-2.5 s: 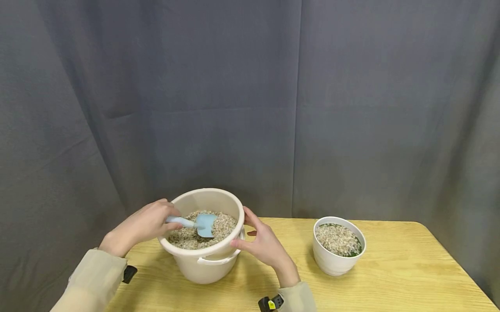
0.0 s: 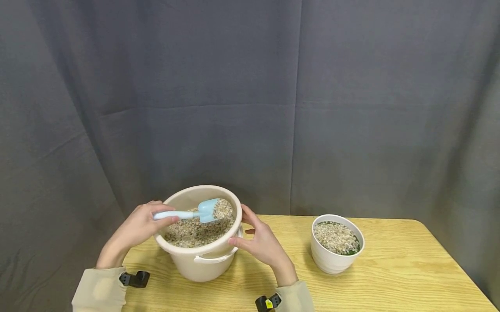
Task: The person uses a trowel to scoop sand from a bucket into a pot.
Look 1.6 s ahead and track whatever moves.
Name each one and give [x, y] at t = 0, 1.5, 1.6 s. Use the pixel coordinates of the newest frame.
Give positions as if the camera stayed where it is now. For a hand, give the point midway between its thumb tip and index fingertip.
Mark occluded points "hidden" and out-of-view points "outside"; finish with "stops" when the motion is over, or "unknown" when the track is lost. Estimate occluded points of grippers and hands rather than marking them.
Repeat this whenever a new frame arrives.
right hand: [236, 217] [251, 213] [251, 213]

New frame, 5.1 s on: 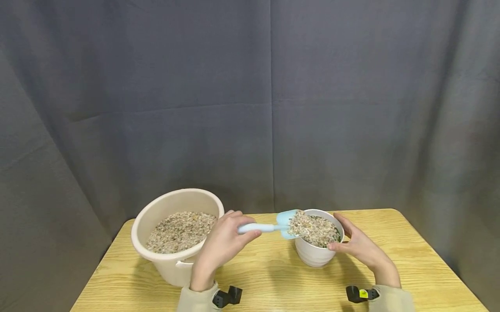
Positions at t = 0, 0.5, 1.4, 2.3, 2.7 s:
light blue plastic trowel: [279, 226] [284, 225] [289, 224] [301, 217] [304, 215]
left hand: [260, 227] [267, 224] [272, 223] [287, 212] [290, 211]

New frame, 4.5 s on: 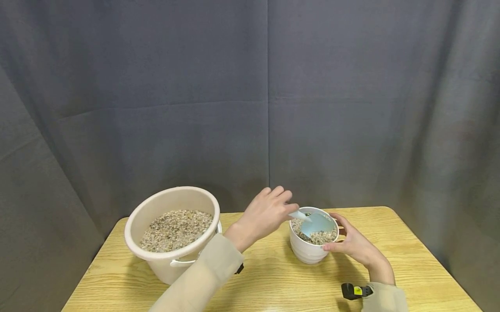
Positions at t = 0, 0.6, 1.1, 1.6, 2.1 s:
light blue plastic trowel: [307, 219] [301, 218] [297, 211] [289, 205] [269, 201]
left hand: [292, 210] [284, 207] [279, 203] [270, 200] [249, 200]

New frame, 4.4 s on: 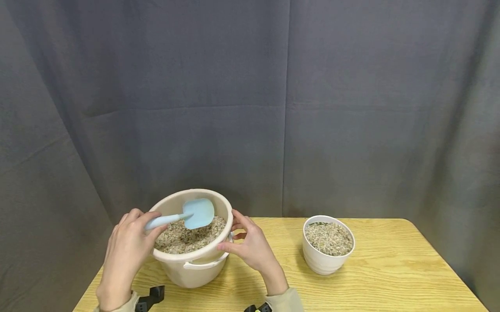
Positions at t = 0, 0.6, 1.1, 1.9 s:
light blue plastic trowel: [187, 215] [178, 224] [173, 228] [163, 224]
left hand: [170, 216] [166, 221] [161, 223] [159, 215]

